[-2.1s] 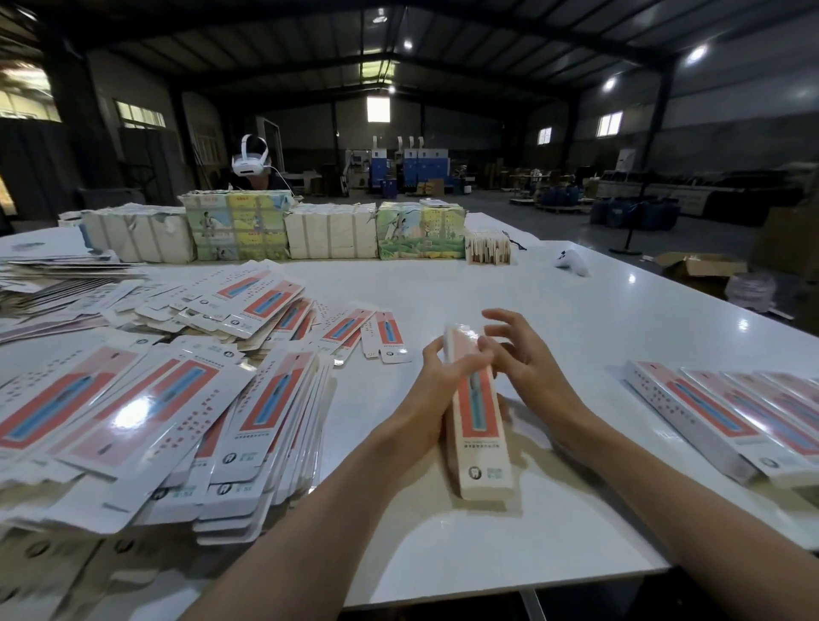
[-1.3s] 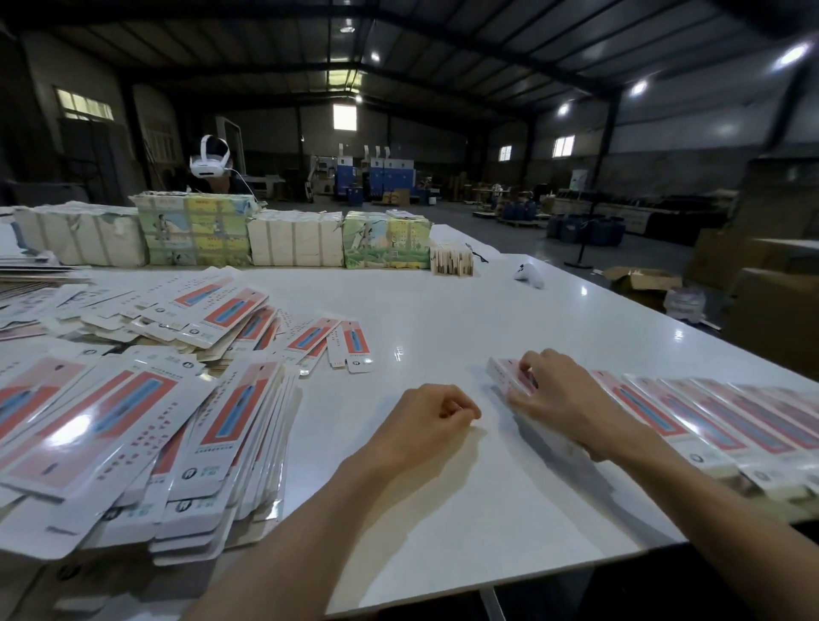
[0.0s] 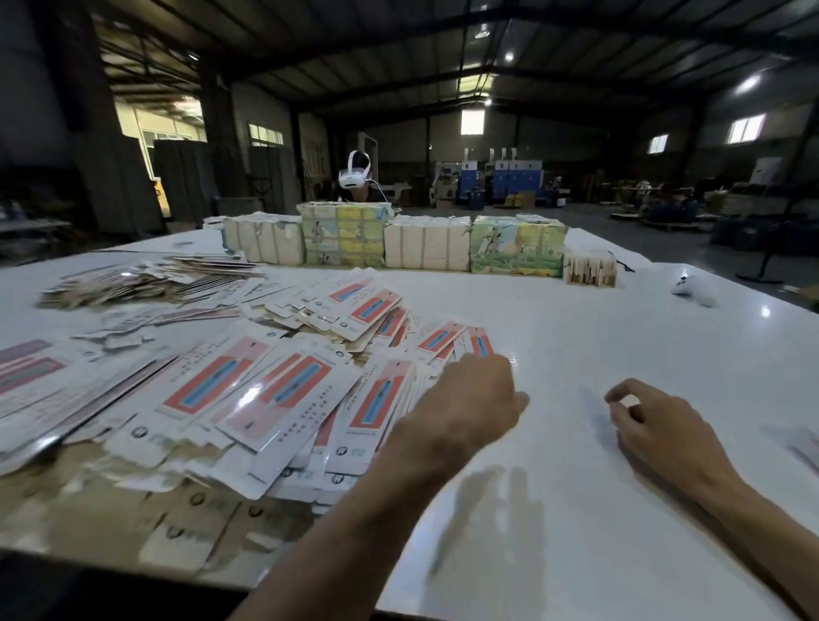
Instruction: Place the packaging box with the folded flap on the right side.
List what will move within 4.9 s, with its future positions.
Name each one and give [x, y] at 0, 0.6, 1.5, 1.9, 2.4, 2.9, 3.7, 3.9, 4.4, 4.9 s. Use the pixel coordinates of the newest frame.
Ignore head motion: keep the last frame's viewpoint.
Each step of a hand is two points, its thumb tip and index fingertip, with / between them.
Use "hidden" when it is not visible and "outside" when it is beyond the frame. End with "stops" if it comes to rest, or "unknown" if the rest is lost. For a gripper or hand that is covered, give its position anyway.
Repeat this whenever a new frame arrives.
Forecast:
white and red packaging box: [284, 399] [286, 390] [549, 363] [595, 410] [574, 346] [552, 416] [572, 452] [559, 443] [581, 435] [573, 438]
left hand: [523, 388]/[508, 388] [312, 427]/[262, 356] [550, 359]/[545, 350] [557, 356]/[587, 395] [583, 368]/[582, 350] [536, 346]/[585, 377] [586, 357]/[617, 424] [580, 351]/[600, 425] [554, 359]/[594, 409] [619, 392]/[571, 331]
right hand: [616, 406]/[609, 407] [616, 410]/[606, 415] [654, 353]/[624, 372] [640, 373]/[637, 397] [635, 371]/[617, 371] [630, 367]/[608, 362] [605, 381]/[591, 371] [604, 384]/[590, 369] [605, 373]/[604, 344] [602, 375]/[592, 351]

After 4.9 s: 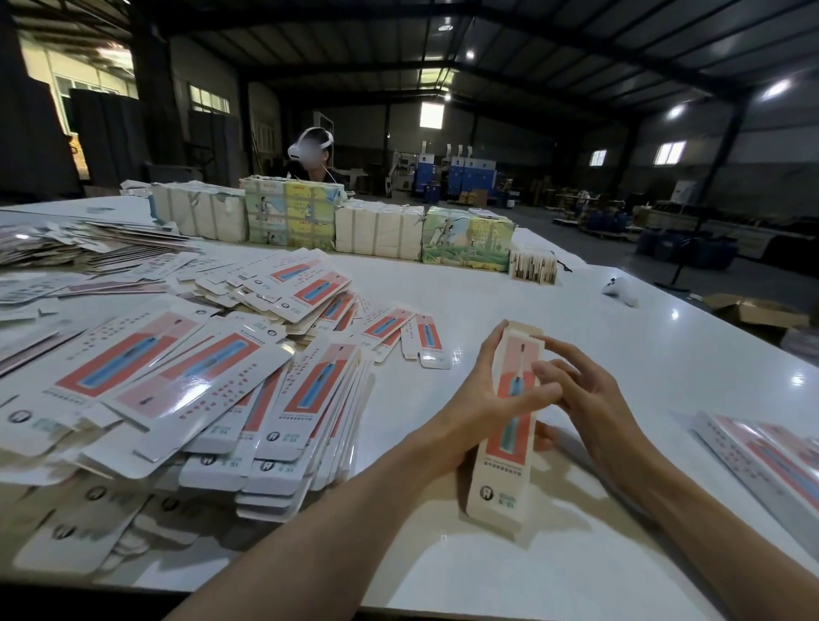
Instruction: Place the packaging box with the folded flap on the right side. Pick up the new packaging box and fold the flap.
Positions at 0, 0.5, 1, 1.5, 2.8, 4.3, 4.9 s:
white and red packaging box: [509, 423] [502, 435] [505, 443] [508, 449] [527, 427] [768, 477] [768, 477]
white and red packaging box: [195, 380] [195, 380] [195, 380] [195, 380] [195, 380] [195, 380] [209, 368]
left hand: [553, 379]/[513, 320] [552, 413]/[524, 347] [554, 421]/[525, 348] [560, 434]/[525, 344] [518, 344]/[549, 367] [565, 450]/[574, 451] [255, 388]/[197, 337]
right hand: [539, 362]/[531, 339] [556, 353]/[546, 338] [562, 350]/[535, 354] [557, 362]/[542, 363] [521, 375]/[512, 377] [553, 368]/[557, 359] [537, 394]/[527, 395]

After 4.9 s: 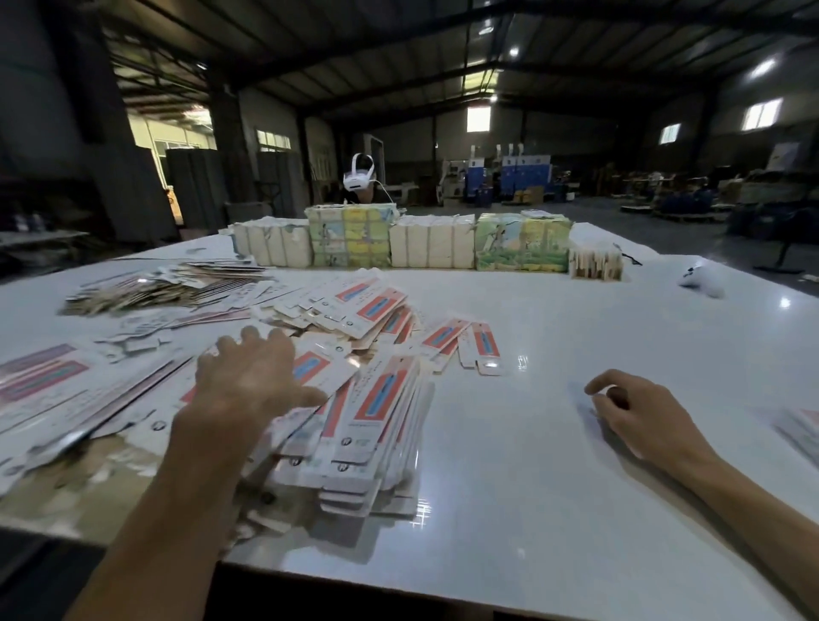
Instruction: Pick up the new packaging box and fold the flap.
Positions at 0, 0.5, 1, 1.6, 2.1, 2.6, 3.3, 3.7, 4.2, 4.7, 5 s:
white and red packaging box: [292, 382] [303, 367] [577, 345] [607, 349] [533, 364] [567, 408] [574, 398] [556, 389] [562, 407] [566, 413] [564, 425]
left hand: [329, 398]/[280, 356] [323, 402]/[285, 349] [577, 339]/[555, 323] [567, 376]/[569, 366] [519, 338]/[529, 338] [551, 344]/[594, 386] [569, 342]/[604, 401] [545, 338]/[582, 387] [549, 335]/[535, 313] [608, 394]/[543, 323] [604, 403]/[550, 336]
right hand: [602, 397]/[590, 398] [599, 400]/[586, 403] [664, 338]/[615, 364] [657, 362]/[648, 364] [625, 346]/[601, 393] [567, 342]/[561, 327] [604, 330]/[595, 336] [580, 341]/[586, 319] [582, 342]/[588, 326] [576, 344]/[579, 321] [576, 352]/[576, 342]

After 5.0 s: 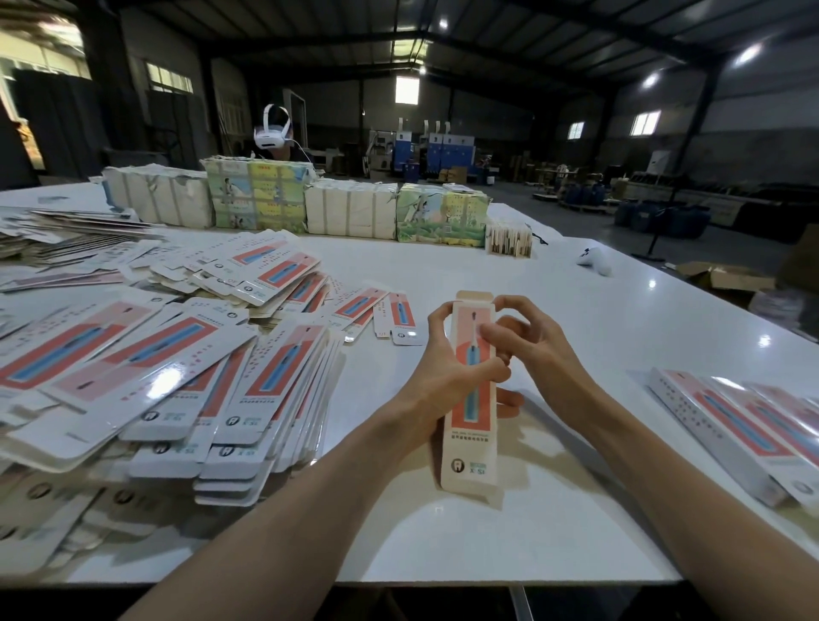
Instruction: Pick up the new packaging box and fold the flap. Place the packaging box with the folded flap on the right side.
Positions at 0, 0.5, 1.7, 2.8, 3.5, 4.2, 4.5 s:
white and red packaging box: [471, 392] [471, 402] [466, 405] [481, 381] [619, 386] [725, 455] [720, 427]
left hand: [508, 369]/[461, 304] [522, 379]/[481, 316] [518, 379]/[483, 310] [481, 334]/[473, 333] [510, 407]/[523, 404] [513, 407]/[527, 404] [496, 395]/[507, 401]
right hand: [485, 319]/[486, 309] [513, 314]/[497, 305] [507, 313]/[490, 316] [489, 325]/[478, 312] [573, 377]/[583, 347] [659, 399]/[679, 382] [500, 335]/[508, 341]

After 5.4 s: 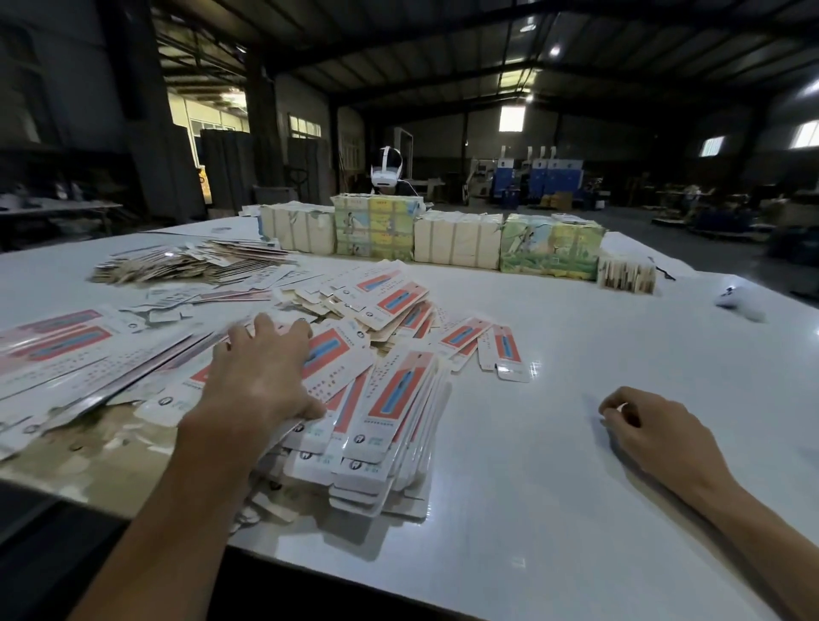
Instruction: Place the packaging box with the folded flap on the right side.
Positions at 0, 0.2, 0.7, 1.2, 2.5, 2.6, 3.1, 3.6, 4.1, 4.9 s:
white and red packaging box: [307, 365] [321, 344] [618, 399] [640, 374] [605, 454] [605, 452] [580, 430] [598, 433] [592, 439] [591, 463]
left hand: [331, 411]/[305, 334] [329, 356]/[315, 311] [627, 392]/[599, 376] [576, 383]/[579, 373] [581, 358]/[620, 414] [588, 361]/[622, 411] [593, 349]/[609, 422] [567, 355]/[576, 363] [646, 411]/[589, 334] [650, 441]/[607, 372]
right hand: [612, 411]/[607, 419] [609, 411]/[602, 419] [687, 361]/[673, 368] [691, 374]/[698, 380] [613, 372]/[606, 370] [621, 371]/[609, 372] [620, 363]/[617, 341] [623, 364]/[632, 354] [612, 365]/[611, 348] [642, 367]/[615, 372]

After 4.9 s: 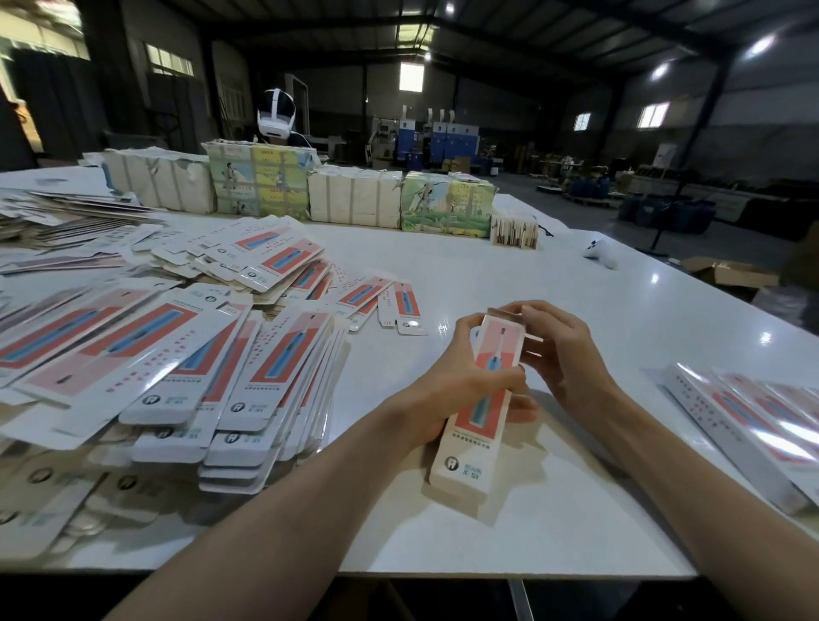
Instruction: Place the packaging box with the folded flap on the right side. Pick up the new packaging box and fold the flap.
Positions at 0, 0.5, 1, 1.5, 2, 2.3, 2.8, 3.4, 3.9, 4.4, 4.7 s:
white and red packaging box: [481, 403] [484, 405] [474, 397] [475, 398] [490, 375] [495, 356] [686, 419] [728, 420] hidden hidden hidden
white and red packaging box: [124, 356] [124, 356] [124, 356] [124, 356] [124, 356] [124, 356] [124, 356] [124, 356] [124, 356] [159, 337] [389, 283]
left hand: [530, 376]/[494, 317] [530, 386]/[493, 307] [517, 368]/[482, 306] [518, 363]/[477, 304] [473, 308]/[494, 321] [481, 304]/[491, 317] [527, 404]/[540, 405] [512, 397]/[531, 402] [206, 313]/[192, 297] [185, 337]/[148, 310] [401, 266]/[387, 238]
right hand: [523, 310]/[501, 317] [519, 318]/[505, 320] [511, 315]/[498, 310] [506, 320]/[495, 318] [486, 326]/[472, 332] [466, 357]/[486, 320] [644, 404]/[668, 383] [567, 343]/[581, 323] [490, 359]/[488, 353] [490, 360]/[488, 364] [505, 328]/[494, 338]

